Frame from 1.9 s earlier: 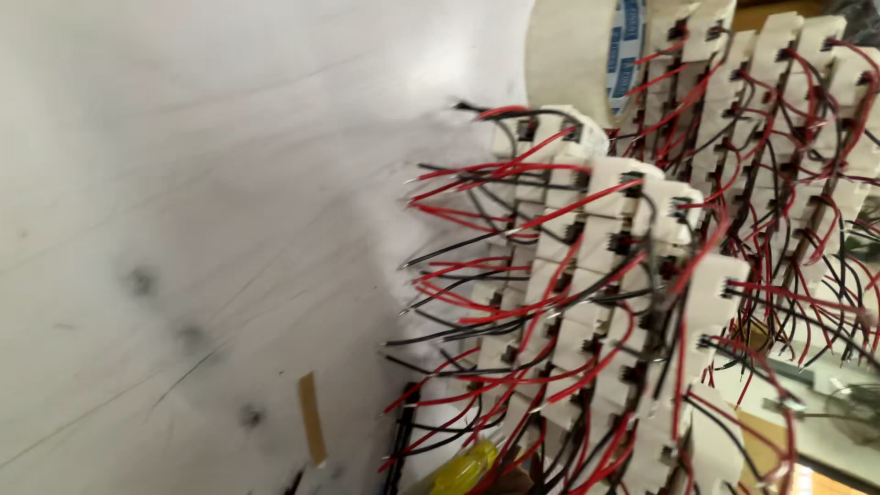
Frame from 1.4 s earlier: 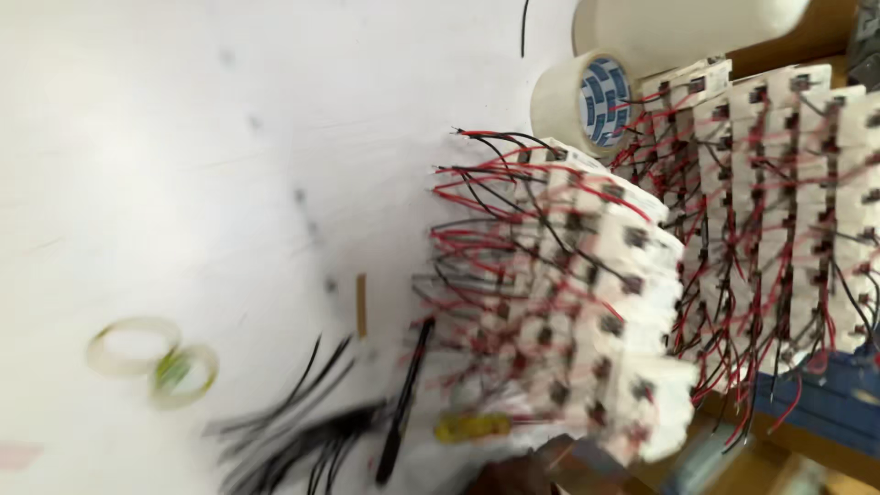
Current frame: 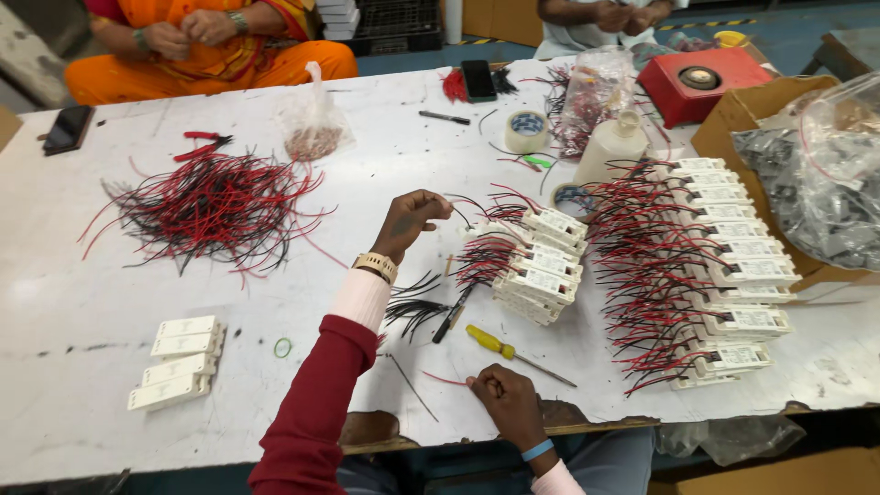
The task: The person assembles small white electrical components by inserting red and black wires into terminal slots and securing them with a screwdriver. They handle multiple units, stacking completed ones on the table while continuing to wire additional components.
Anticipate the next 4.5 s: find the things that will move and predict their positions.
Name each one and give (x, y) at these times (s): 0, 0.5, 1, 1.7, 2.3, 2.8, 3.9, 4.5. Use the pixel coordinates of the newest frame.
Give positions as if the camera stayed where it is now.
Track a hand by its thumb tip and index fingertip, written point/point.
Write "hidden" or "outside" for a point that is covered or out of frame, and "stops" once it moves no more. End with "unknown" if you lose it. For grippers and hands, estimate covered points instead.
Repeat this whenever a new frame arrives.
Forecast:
white component with wires: hidden (437, 246) (416, 247) (416, 247) (416, 247) (408, 257) (557, 216) (553, 217)
white component with wires: (506, 231) (402, 254) (431, 405) (482, 395) stops
short red wire: (445, 380) (447, 376) (469, 349) (419, 372) (406, 388) (402, 385) (413, 385) (413, 382)
left hand: (439, 206)/(444, 210) (385, 228)/(395, 234) (368, 387)/(376, 382) (392, 389)/(374, 385) (399, 395)/(403, 380) (400, 390)/(401, 379) stops
right hand: (469, 381)/(482, 389) (472, 380)/(484, 385) (485, 359)/(487, 362) (448, 370)/(459, 368) (419, 309)/(419, 293) (405, 268)/(409, 254) (569, 219)/(569, 207) (559, 231)/(563, 210)

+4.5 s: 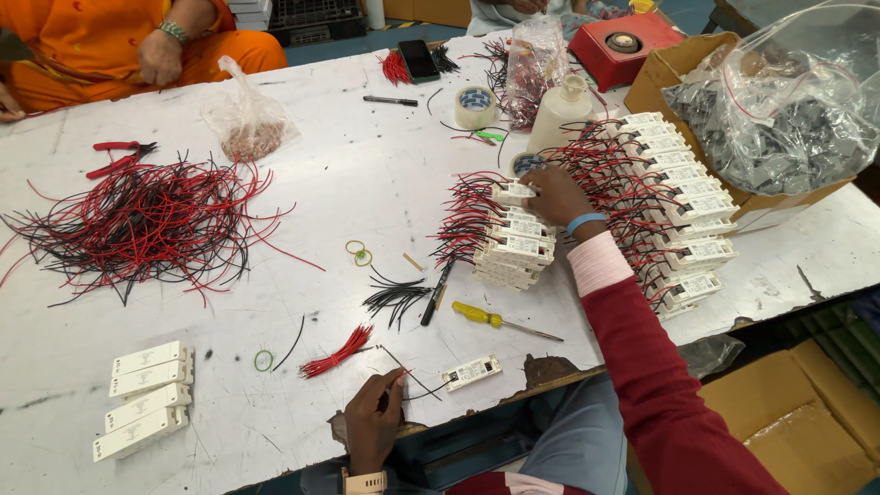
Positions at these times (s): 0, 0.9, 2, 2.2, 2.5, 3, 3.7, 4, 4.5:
yellow-handled screwdriver: (503, 323) (503, 323) (503, 323) (503, 323) (503, 323) (503, 323) (483, 329) (465, 340) (464, 340)
white component with wires: (472, 373) (472, 373) (472, 373) (472, 373) (472, 373) (446, 366) stops
left hand: (401, 379)/(400, 370) (401, 379)/(401, 370) (402, 381)/(400, 373) (401, 384)/(400, 374) (401, 382)/(400, 372) (417, 384)/(412, 374) (420, 382)/(415, 381) stops
right hand: (522, 205)/(523, 185) (530, 205)/(530, 189) (521, 191)/(521, 185) (531, 187)/(530, 172) (503, 328)/(497, 315) (459, 372)/(450, 347) (462, 342)/(466, 325) (448, 350)/(448, 336) (444, 349)/(445, 337)

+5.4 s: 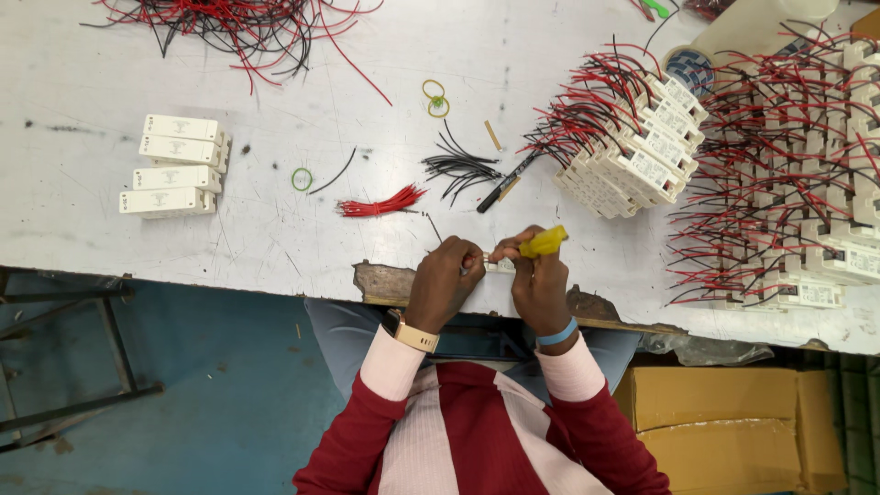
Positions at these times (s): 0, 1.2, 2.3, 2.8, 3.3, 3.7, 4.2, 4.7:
yellow-handled screwdriver: (525, 249) (549, 234) stops
white component with wires: (506, 264) (512, 277) (685, 104) (690, 99) (684, 91) (678, 97) hidden hidden
left hand: (480, 261)/(475, 257) (491, 268)/(483, 274) (456, 260)/(451, 260) (458, 256)/(452, 258) (459, 256)/(453, 257) (461, 255)/(454, 256) (451, 262)/(446, 262) (222, 158)/(132, 111)
right hand: (518, 249)/(518, 238) (512, 287)/(519, 260) (689, 112)/(697, 89) (704, 101)/(711, 86) (685, 92)/(694, 78) (692, 82)/(694, 77) (566, 248)/(571, 237) (528, 259)/(532, 246)

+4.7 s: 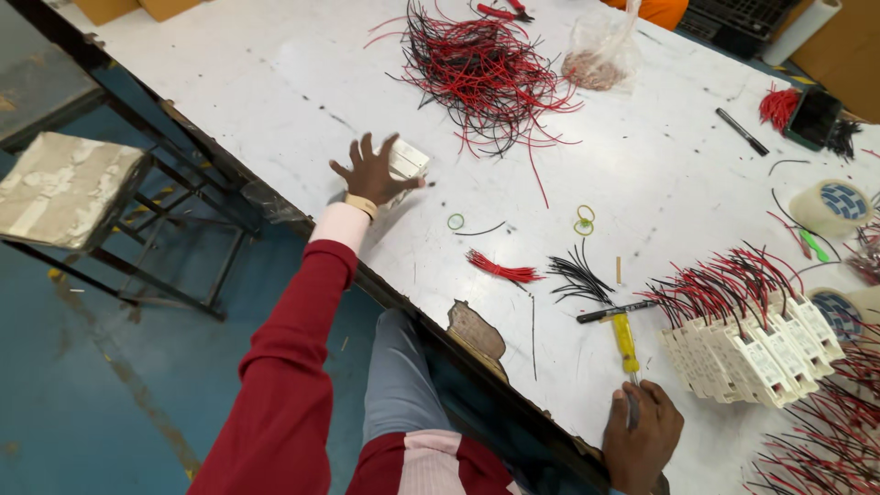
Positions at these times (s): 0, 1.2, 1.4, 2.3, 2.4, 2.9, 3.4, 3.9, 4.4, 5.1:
white rectangular component: hidden (412, 182) (415, 182) (576, 321) (578, 325) (588, 325) (591, 313) (591, 313) (591, 313) (584, 312)
white rectangular component: hidden hidden hidden (577, 337) (577, 341) (579, 350) (593, 353) (586, 354) (590, 343) (578, 329)
white rectangular component: hidden hidden hidden (599, 367) (599, 374) (592, 377) (604, 378) (577, 374) (570, 369) (579, 363)
white rectangular component: hidden (409, 199) (409, 202) (587, 361) (592, 371) (585, 393) (591, 400) (576, 385) (582, 385) (575, 376)
left hand: (426, 189)/(396, 136) (391, 218)/(427, 152) (401, 224)/(431, 153) (601, 382)/(573, 281) (596, 381)/(571, 288) (579, 375)/(589, 316) (583, 368)/(579, 340) (578, 371)/(583, 340) (579, 375)/(581, 346) (554, 330)/(569, 312)
right hand: (619, 395)/(628, 385) (618, 396)/(627, 386) (618, 396)/(628, 387) (584, 389)/(603, 371) (585, 387)/(606, 370) (595, 405)/(609, 395) (610, 413)/(615, 407) (585, 397)/(602, 387) (577, 386)/(612, 371) (594, 387)/(618, 371)

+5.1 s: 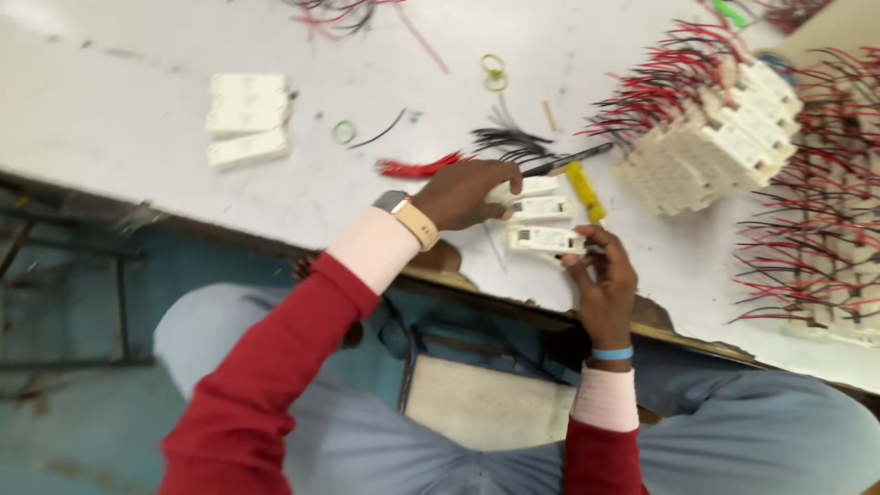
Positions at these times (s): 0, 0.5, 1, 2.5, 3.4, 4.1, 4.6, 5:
yellow-handled screwdriver: (598, 220) (598, 220) (598, 220) (598, 220) (598, 220) (589, 206) (651, 146) (601, 137)
white rectangular component: (528, 187) (539, 189) (546, 189) (527, 164) stops
white rectangular component: (545, 239) (555, 220) (544, 232) (524, 208) stops
white rectangular component: (544, 255) (537, 252) (528, 260) (522, 229) stops
small bunch of red wires: hidden hidden hidden (438, 173) (482, 123) (517, 173) (503, 180) (496, 175)
left hand: (505, 219)/(514, 193) (507, 198)/(531, 177) (523, 199)/(534, 181) (428, 186)/(429, 169) (468, 145)/(464, 131) (514, 178)/(512, 179) (507, 186)/(503, 179) (505, 183)/(505, 173)
right hand: (565, 257)/(582, 232) (572, 242)/(589, 217) (565, 258)/(577, 227) (525, 187)/(522, 164) (513, 134)/(510, 130) (588, 198)/(592, 178) (634, 124)/(645, 118) (611, 76)/(602, 127)

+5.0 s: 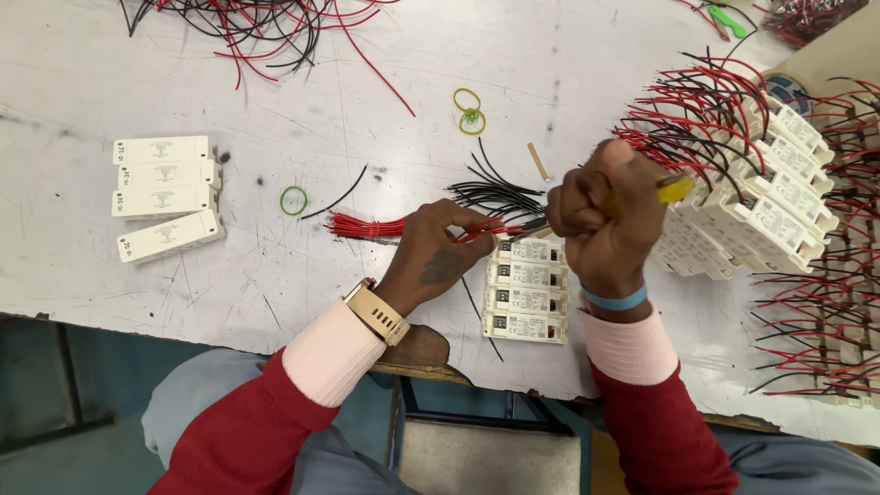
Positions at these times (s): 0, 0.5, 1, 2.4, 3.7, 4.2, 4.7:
yellow-handled screwdriver: (612, 203) (592, 202) (581, 199) (605, 222) (602, 265) (673, 305) (622, 319)
small bunch of red wires: (484, 231) (481, 232) (479, 232) (480, 243) (502, 275) (489, 240) (490, 312)
left hand: (495, 241)/(494, 227) (488, 243)/(476, 241) (485, 248)/(470, 248) (477, 254)/(473, 247) (495, 282)/(488, 274) (484, 253)/(496, 230) (486, 319)/(483, 314)
right hand: (630, 150)/(616, 202) (585, 151)/(595, 207) (565, 160)/(582, 210) (591, 169)/(605, 214) (571, 229)/(600, 265) (685, 255)/(672, 296) (620, 273)/(631, 312)

